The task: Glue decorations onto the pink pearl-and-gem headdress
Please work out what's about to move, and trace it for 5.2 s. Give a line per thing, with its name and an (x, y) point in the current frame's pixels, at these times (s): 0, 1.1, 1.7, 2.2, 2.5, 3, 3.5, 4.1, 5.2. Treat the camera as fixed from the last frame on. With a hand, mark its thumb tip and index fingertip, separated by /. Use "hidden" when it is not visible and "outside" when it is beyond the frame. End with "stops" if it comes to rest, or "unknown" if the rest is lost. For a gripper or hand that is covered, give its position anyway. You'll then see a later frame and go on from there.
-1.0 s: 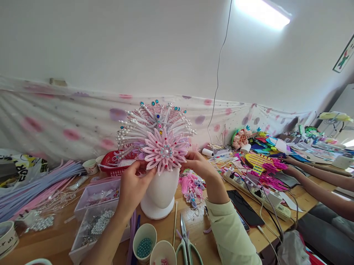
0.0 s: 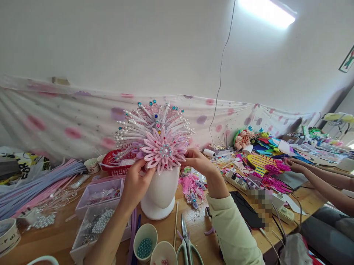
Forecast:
small pink gem decoration: hidden hidden hidden hidden hidden (181, 175) (186, 169) (185, 218) (134, 216)
left hand: (155, 164)/(158, 160) (154, 163)/(157, 160) (154, 164)/(156, 159) (153, 163)/(155, 159) (154, 164)/(155, 159) (149, 163)/(150, 157) (153, 161)/(152, 153) (155, 159)/(157, 155) (151, 156)/(154, 161)
right hand: (176, 165)/(177, 164) (176, 164)/(177, 164) (176, 164)/(176, 164) (177, 165)/(179, 165) (178, 165)/(179, 165) (179, 177)/(180, 176) (187, 177)/(187, 174) (187, 213)/(190, 218) (164, 158)/(154, 153)

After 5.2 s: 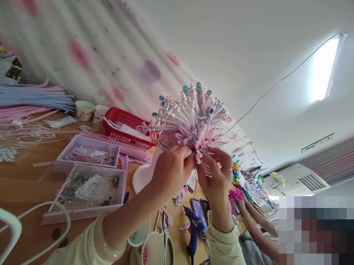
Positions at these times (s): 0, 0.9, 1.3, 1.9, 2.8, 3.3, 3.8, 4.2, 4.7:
blue hot glue gun: (194, 227) (194, 227) (194, 227) (194, 227) (208, 218) (223, 208) (210, 195) (207, 188) (207, 189)
left hand: (192, 153)/(191, 160) (194, 155)/(194, 161) (191, 157)/(195, 163) (194, 155)/(192, 158) (190, 154)/(191, 156) (190, 159)/(188, 164) stops
right hand: (200, 161)/(197, 153) (206, 160)/(205, 159) (207, 160)/(208, 164) (206, 174)/(214, 165) unknown

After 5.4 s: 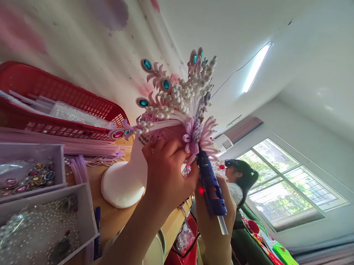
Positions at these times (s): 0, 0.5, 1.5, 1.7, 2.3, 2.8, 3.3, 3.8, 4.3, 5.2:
blue hot glue gun: (210, 184) (211, 188) (211, 187) (210, 187) (210, 187) (211, 190) (210, 187) (211, 191) (223, 219) (232, 186)
small pink gem decoration: (191, 158) (190, 158) (191, 157) (190, 158) (191, 158) (191, 159) (190, 158) (189, 157) (187, 160) (185, 143)
left hand: (190, 158)/(191, 160) (189, 158)/(190, 162) (190, 160)/(189, 165) (190, 159)/(191, 164) (189, 159)/(190, 164) (191, 160)/(192, 165) (189, 160)/(190, 165) (189, 159)/(193, 158) (188, 158)/(190, 160) (195, 157)/(185, 154)
right hand: (199, 182)/(201, 181) (199, 182)/(202, 182) (198, 182)/(202, 180) (195, 184)/(200, 182) (198, 183)/(200, 180) (199, 183)/(200, 182) (197, 182)/(199, 180) (197, 184)/(198, 182) (206, 209)/(204, 210) (210, 175)/(204, 173)

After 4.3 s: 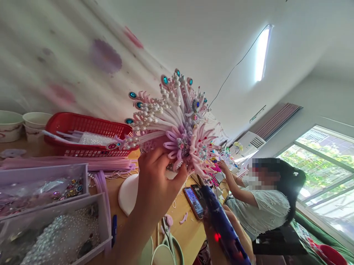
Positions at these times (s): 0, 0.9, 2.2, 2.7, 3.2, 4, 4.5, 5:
blue hot glue gun: (222, 225) (236, 188) (250, 193) (206, 208) (216, 214) (255, 236) stops
small pink gem decoration: (178, 164) (174, 148) hidden hidden hidden hidden hidden hidden
left hand: (179, 162)/(180, 164) (187, 160)/(179, 159) (189, 161)/(179, 155) (192, 156)/(184, 157) (198, 161)/(186, 163) (195, 161)/(187, 172) (198, 164)/(192, 169) (192, 163)/(188, 167)
right hand: (206, 215)/(207, 216) (214, 179)/(208, 177) (212, 176)/(204, 171) (192, 202)/(193, 210) (202, 193)/(204, 177) (176, 165)/(179, 157) (178, 167)/(179, 159) (179, 166)/(180, 157)

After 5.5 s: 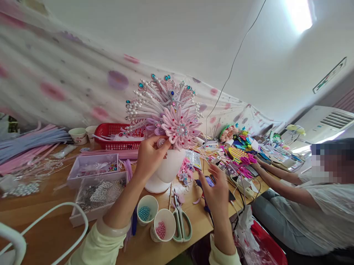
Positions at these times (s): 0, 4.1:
left hand: (172, 140)/(171, 144) (164, 143)/(162, 153)

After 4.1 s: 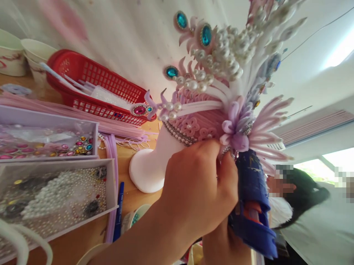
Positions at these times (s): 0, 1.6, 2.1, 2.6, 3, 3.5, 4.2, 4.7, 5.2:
blue hot glue gun: hidden hidden (229, 197) (218, 189) (218, 193) (219, 192) (219, 189) (219, 199) (237, 226)
small pink gem decoration: (228, 149) (227, 150) (222, 150) (221, 146) (226, 150) (228, 146) (226, 145) (227, 145) (234, 146)
left hand: (227, 155)/(222, 174) (227, 152)/(220, 175) (226, 155)/(222, 173) (225, 155)/(216, 173) (228, 157)/(218, 175) (225, 156)/(217, 176) (225, 157)/(216, 174) (229, 156)/(218, 172) (254, 161)/(230, 160)

